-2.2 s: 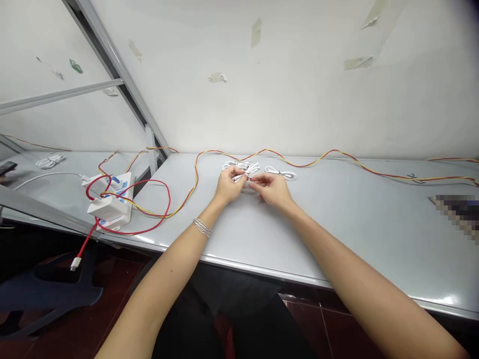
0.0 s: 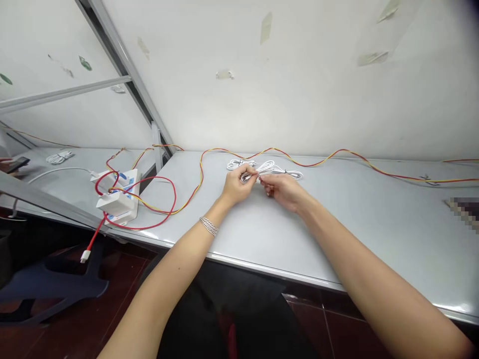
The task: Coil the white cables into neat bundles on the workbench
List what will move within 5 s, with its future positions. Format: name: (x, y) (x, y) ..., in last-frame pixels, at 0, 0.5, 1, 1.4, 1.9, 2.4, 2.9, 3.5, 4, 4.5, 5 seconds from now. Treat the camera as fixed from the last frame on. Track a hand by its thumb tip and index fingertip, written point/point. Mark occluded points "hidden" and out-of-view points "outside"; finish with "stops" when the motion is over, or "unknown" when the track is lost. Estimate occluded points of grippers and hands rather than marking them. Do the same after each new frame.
white coiled cable: (258, 172) (256, 173) (255, 178) (254, 180) (254, 182) (257, 178) (257, 176) stops
right hand: (260, 180)/(263, 182) (257, 177)/(260, 181) (264, 179)/(261, 181) (262, 181)/(258, 183) (258, 179)/(258, 183) (260, 176)/(260, 181) (257, 175)/(263, 182) (258, 173)/(261, 177) (260, 179)/(259, 180) (259, 178)/(262, 181) (262, 178)/(258, 173)

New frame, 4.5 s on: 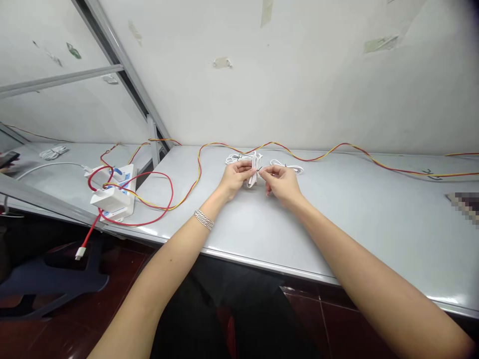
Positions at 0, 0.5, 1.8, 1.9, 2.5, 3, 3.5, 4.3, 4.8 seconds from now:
white coiled cable: (254, 171) (253, 171) (258, 169) (258, 169) (245, 169) (239, 170) (235, 167) (231, 164) (231, 164)
white coiled cable: (287, 167) (287, 167) (287, 167) (287, 167) (287, 167) (285, 168) (285, 167) (262, 169) (259, 170)
black twist tie: (286, 166) (286, 166) (286, 166) (286, 166) (286, 167) (286, 167) (284, 166) (258, 168) (257, 170)
left hand: (260, 171)/(256, 165) (258, 168)/(257, 166) (263, 174)/(259, 166) (263, 174)/(259, 166) (250, 167)/(244, 157) (240, 175)/(232, 171) (233, 169)/(230, 165) (260, 178)/(257, 176) (262, 174)/(257, 181)
right hand: (258, 173)/(262, 176) (261, 173)/(258, 167) (256, 173)/(265, 180) (257, 173)/(265, 179) (278, 161)/(279, 164) (290, 172)/(292, 164) (291, 171)/(289, 167) (267, 171)/(266, 167) (258, 180)/(264, 174)

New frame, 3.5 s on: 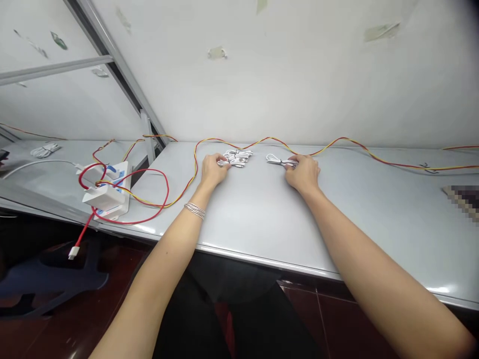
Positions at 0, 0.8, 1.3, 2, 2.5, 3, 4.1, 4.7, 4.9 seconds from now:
white coiled cable: (281, 162) (257, 163) (254, 164) (255, 166) (254, 166) (254, 164) (252, 166) stops
black twist tie: (281, 162) (255, 163) (253, 165) (253, 166) (253, 167) stops
left hand: (230, 165)/(226, 161) (257, 174)/(254, 172) (258, 169)/(254, 177) (248, 167)/(248, 167) (250, 167)/(247, 169) (251, 167)/(247, 170) stops
right hand: (288, 167)/(287, 163) (264, 167)/(263, 163) (254, 176)/(261, 170) (252, 172)/(257, 168) (250, 172)/(254, 168) (252, 171)/(251, 164) (252, 174)/(252, 160) (252, 173)/(257, 149) (252, 173)/(255, 155)

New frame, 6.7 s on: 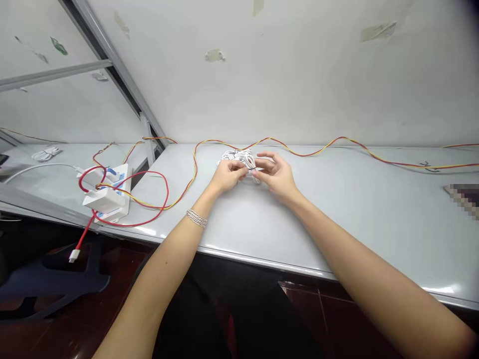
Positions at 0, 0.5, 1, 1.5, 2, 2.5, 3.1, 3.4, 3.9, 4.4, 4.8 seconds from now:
white coiled cable: (251, 167) (252, 169) (253, 166) (253, 169) (253, 169) (253, 169) (253, 170) (252, 172) (251, 175) (251, 177) (269, 165)
left hand: (250, 169)/(247, 174) (250, 169)/(247, 173) (251, 171)/(248, 177) (249, 168)/(247, 173) (248, 169)/(247, 174) (247, 166)/(248, 174) (248, 173)/(247, 171) (245, 172)/(249, 172) (245, 173)/(251, 171) (243, 176)/(254, 165) (250, 180)/(249, 172)
right hand: (250, 172)/(255, 158) (253, 169)/(254, 160) (251, 176)/(253, 165) (257, 168)/(250, 168) (251, 174)/(255, 164) (253, 174)/(256, 163) (251, 174)/(256, 164) (250, 176)/(255, 165) (247, 179)/(251, 166) (247, 183)/(253, 157) (265, 170)/(265, 153)

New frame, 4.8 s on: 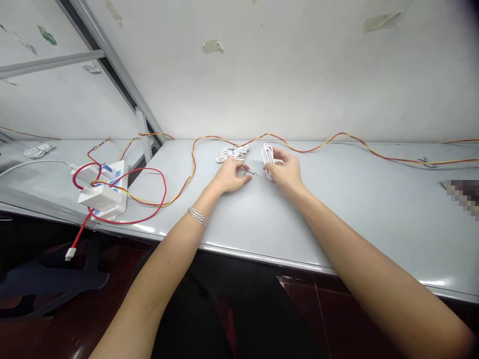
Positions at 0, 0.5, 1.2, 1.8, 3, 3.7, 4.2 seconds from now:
white coiled cable: (269, 162) (255, 167) (255, 163) stops
left hand: (249, 177)/(248, 168) (243, 167)/(244, 165) (239, 162)/(240, 161) (259, 168)/(257, 165) (259, 162)/(253, 162) stops
right hand: (265, 166)/(264, 149) (251, 169)/(252, 159) (253, 163)/(258, 157) (251, 163)/(256, 158) (258, 162)/(261, 162) (259, 161)/(260, 161) (259, 157)/(260, 158)

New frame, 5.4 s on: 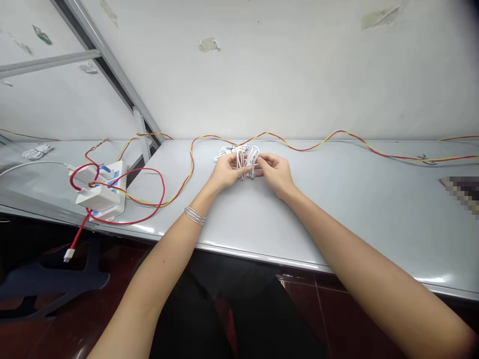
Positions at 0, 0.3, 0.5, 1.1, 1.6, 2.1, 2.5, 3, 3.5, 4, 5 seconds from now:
left hand: (255, 169)/(251, 160) (255, 170)/(251, 161) (256, 169)/(250, 162) (254, 165)/(256, 158) stops
right hand: (253, 157)/(252, 159) (252, 160)/(250, 158) (247, 164)/(247, 159) (250, 159)/(251, 155) (247, 163)/(247, 157) (251, 160)/(251, 155) (248, 162)/(246, 154) (246, 166)/(246, 168) (246, 167)/(249, 171) (247, 167)/(250, 165) (247, 166)/(247, 168)

